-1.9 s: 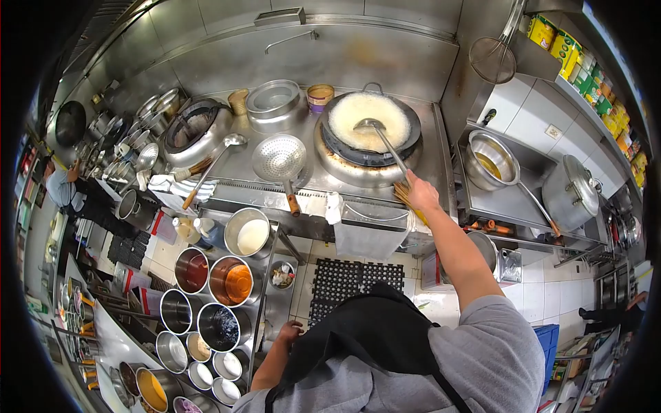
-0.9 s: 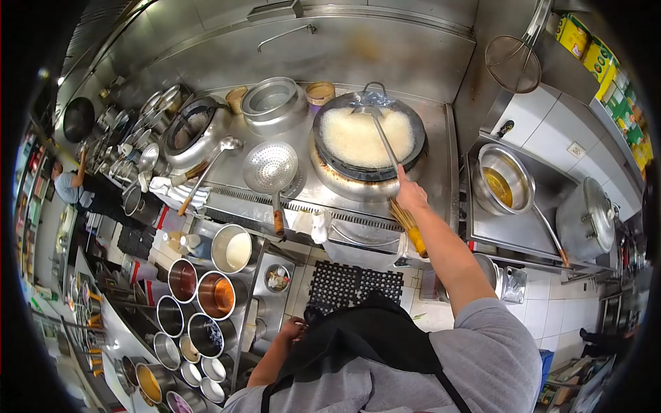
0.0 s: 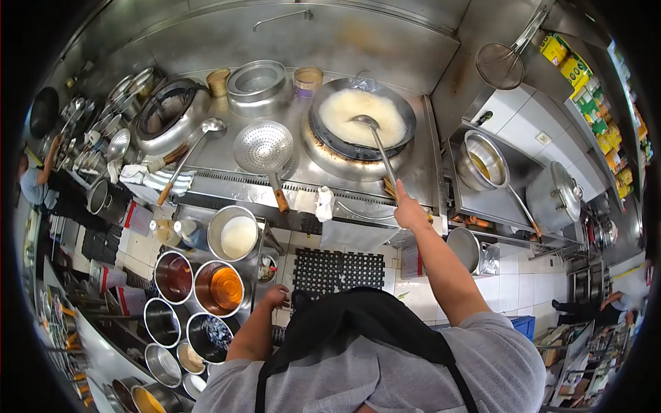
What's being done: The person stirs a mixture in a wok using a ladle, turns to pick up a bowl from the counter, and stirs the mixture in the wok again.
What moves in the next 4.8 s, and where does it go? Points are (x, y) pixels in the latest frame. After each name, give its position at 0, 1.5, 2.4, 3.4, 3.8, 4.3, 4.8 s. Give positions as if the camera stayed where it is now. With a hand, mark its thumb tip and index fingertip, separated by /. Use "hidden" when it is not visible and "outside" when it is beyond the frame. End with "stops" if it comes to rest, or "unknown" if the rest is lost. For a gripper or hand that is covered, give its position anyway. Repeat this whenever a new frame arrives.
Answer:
long-handled steel ladle: (380, 146) (372, 129) (379, 132) (415, 158) (412, 142) (398, 132) (386, 130)
left hand: (285, 297)/(289, 291) (280, 334)/(281, 331) (281, 316)/(283, 310) (292, 302)/(296, 295) (282, 316)/(285, 308) (274, 330)/(278, 322) (277, 320)/(280, 312)
right hand: (402, 210)/(402, 179) (398, 178)/(395, 153) (399, 179)/(398, 153) (450, 215)/(447, 187) (440, 196)/(435, 171) (410, 168)/(407, 144) (403, 184)/(403, 157)

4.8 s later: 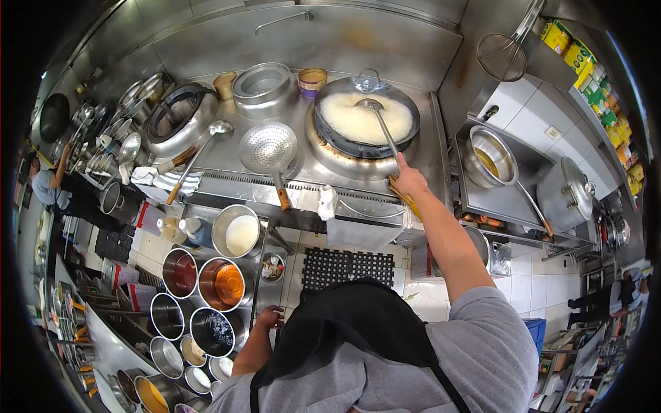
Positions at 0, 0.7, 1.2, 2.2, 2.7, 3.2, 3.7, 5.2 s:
long-handled steel ladle: (384, 127) (390, 148) (407, 159) (374, 123) (370, 114) (380, 133) (386, 146) (387, 118)
left hand: (279, 317)/(283, 310) (286, 311)/(290, 306) (285, 316)/(289, 311) (281, 331)/(284, 328) (284, 331)/(287, 328) (286, 324)/(290, 320) (292, 310)/(293, 310) (276, 322)/(279, 316)
right hand: (403, 181)/(403, 154) (408, 219)/(412, 191) (450, 226)/(447, 195) (398, 175)/(393, 150) (392, 164)/(388, 137) (407, 189)/(401, 160) (419, 210)/(410, 178) (409, 166)/(404, 140)

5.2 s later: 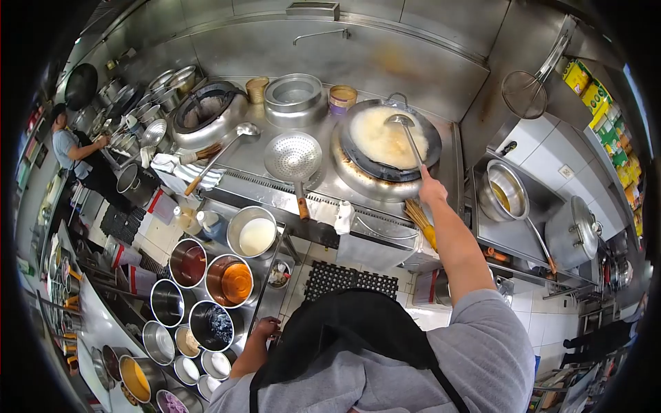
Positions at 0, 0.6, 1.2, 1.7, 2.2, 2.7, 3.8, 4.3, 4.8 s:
long-handled steel ladle: (412, 144) (409, 149) (416, 166) (421, 175) (407, 164) (395, 143) (408, 159) (415, 172) (431, 171)
left hand: (276, 327)/(280, 322) (281, 320)/(286, 316) (288, 311)/(292, 309) (288, 308)/(293, 307) (282, 307)/(288, 307) (276, 315)/(281, 315) (289, 303)/(294, 302) (298, 298)/(302, 298) outside/(364, 381)
right hand: (428, 192)/(426, 166) (426, 201)/(424, 174) (444, 225)/(437, 193) (453, 243)/(449, 211) (444, 227)/(439, 197) (414, 195)/(413, 170) (425, 213)/(426, 188) (441, 235)/(441, 203) (457, 229)/(456, 200)

